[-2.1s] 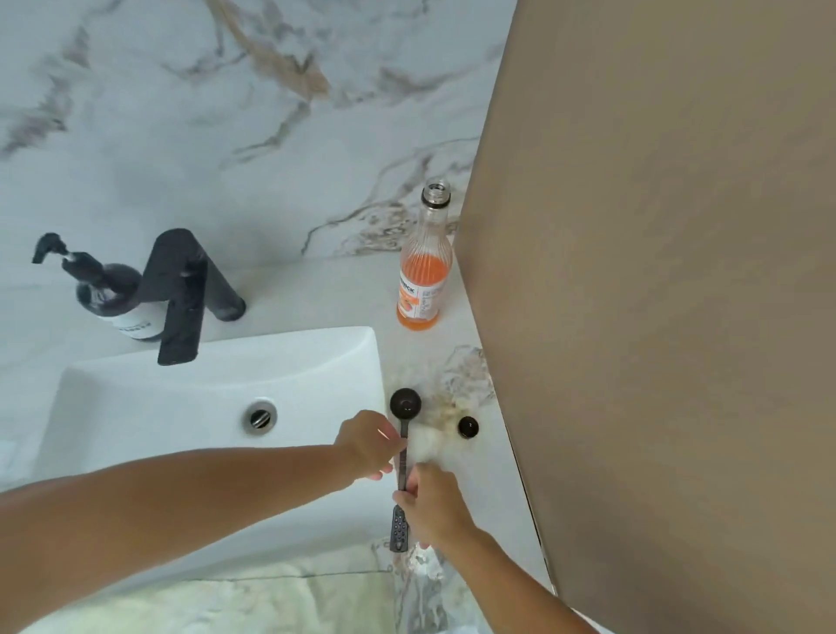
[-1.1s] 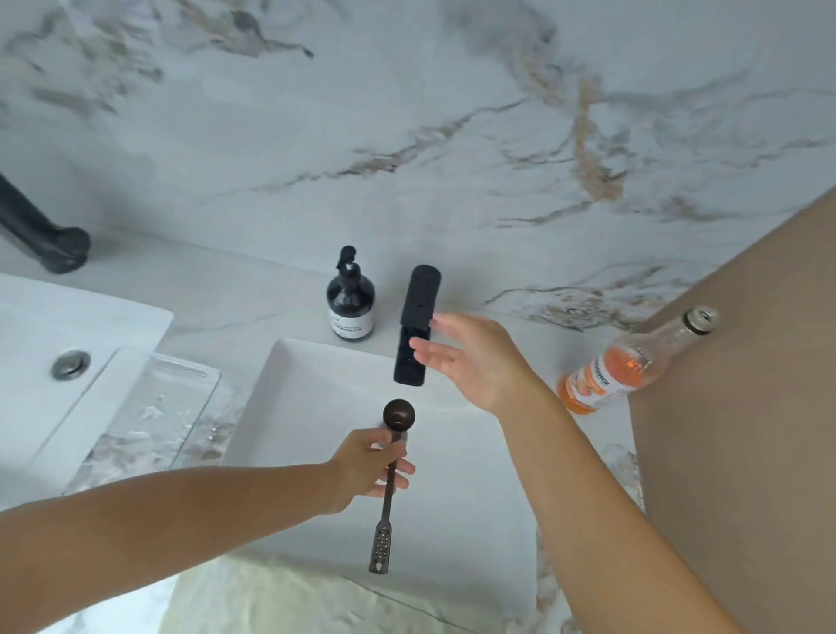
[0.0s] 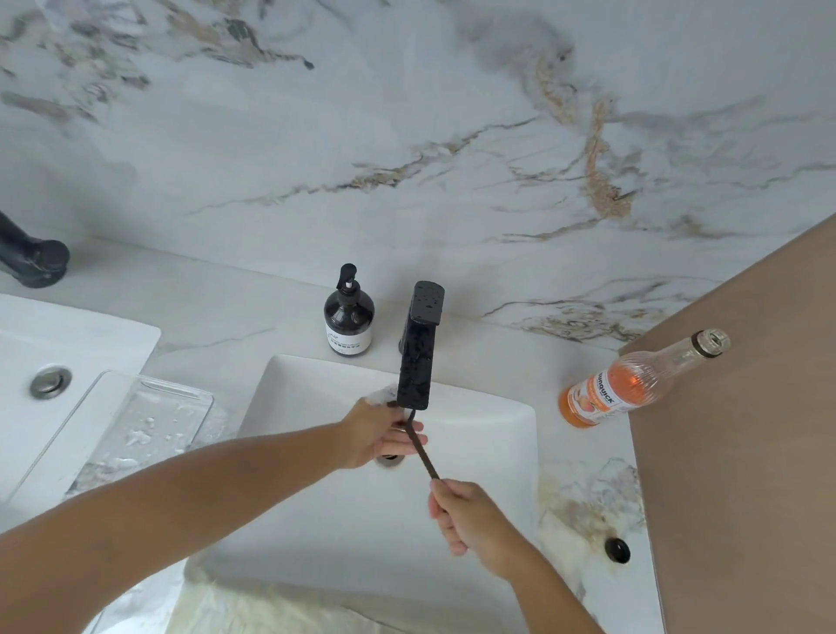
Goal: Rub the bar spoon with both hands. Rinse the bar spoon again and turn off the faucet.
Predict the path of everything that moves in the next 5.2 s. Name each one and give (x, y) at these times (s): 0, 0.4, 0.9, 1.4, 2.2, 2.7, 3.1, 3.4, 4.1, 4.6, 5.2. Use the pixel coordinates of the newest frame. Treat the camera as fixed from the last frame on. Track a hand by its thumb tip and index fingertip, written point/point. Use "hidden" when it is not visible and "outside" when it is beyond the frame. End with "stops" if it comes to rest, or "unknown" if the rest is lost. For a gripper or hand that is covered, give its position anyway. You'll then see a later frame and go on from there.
dark long-handled bar spoon: (428, 465) (411, 474) (430, 462) (439, 461) (429, 463) (408, 473) (419, 496) (444, 475) (417, 513) (399, 483) (422, 443)
left hand: (407, 414)/(413, 419) (394, 432)/(404, 431) (384, 432)/(410, 428) (390, 426)/(413, 425) (400, 417)/(419, 420) (415, 419)/(411, 414) (416, 403)/(404, 413) (415, 401)/(407, 402) (395, 405)/(397, 424) (489, 368)/(457, 457) (443, 254)/(438, 372)
right hand: (436, 482)/(439, 511) (415, 488)/(422, 537) (440, 468)/(453, 516) (449, 458)/(457, 508) (425, 469)/(426, 515) (404, 463)/(417, 507) (412, 473)/(433, 536) (435, 466)/(455, 518) (440, 407)/(431, 371) unknown

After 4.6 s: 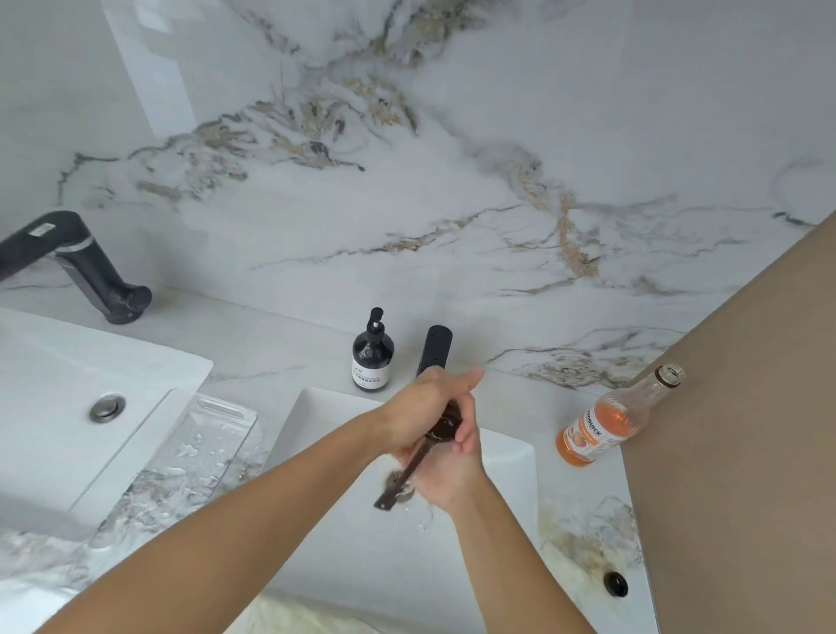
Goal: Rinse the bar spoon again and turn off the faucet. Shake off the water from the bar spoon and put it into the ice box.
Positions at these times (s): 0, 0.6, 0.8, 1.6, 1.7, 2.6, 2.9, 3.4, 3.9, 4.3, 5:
dark long-handled bar spoon: (415, 460) (434, 427) (431, 430) (434, 465) (418, 494) (416, 491) (408, 495) (409, 504) (399, 507) (397, 530) (424, 496)
left hand: (484, 374)/(461, 439) (452, 287)/(447, 363) (453, 294)/(448, 368) (440, 405)/(446, 390) (430, 425)/(432, 431) (425, 441)/(434, 432) (433, 445)/(428, 445) (418, 461)/(411, 460) (417, 466)/(407, 456) (417, 478)/(423, 472) (426, 464)/(422, 519)

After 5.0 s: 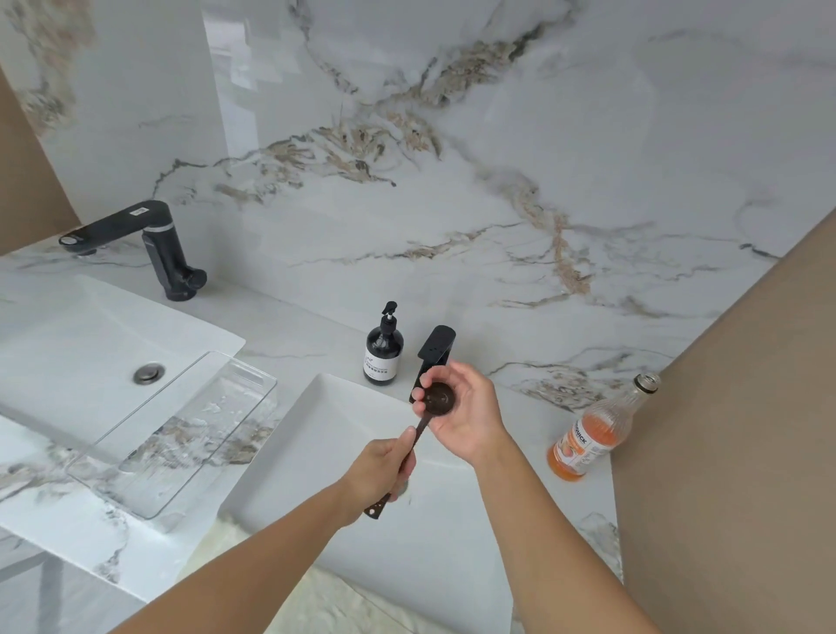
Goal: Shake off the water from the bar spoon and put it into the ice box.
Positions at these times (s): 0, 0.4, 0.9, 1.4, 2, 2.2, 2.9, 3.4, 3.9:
dark long-handled bar spoon: (409, 448) (414, 383) (406, 343) (338, 345) (230, 378) (210, 404) (199, 422) (192, 428) (191, 429)
left hand: (414, 425)/(404, 471) (395, 414)/(415, 443) (399, 382)/(414, 391) (355, 388)/(371, 380) (173, 422)/(173, 428) (149, 452)/(157, 459) (153, 462)/(155, 473) (136, 463)/(153, 466) (140, 463)/(132, 461)
right hand: (436, 365)/(423, 376) (427, 302)/(408, 326) (399, 267)/(368, 279) (329, 310)/(314, 303) (204, 361)/(215, 371) (191, 405)/(197, 400) (201, 424)/(195, 417) (199, 426)/(192, 422) (195, 429)/(213, 417)

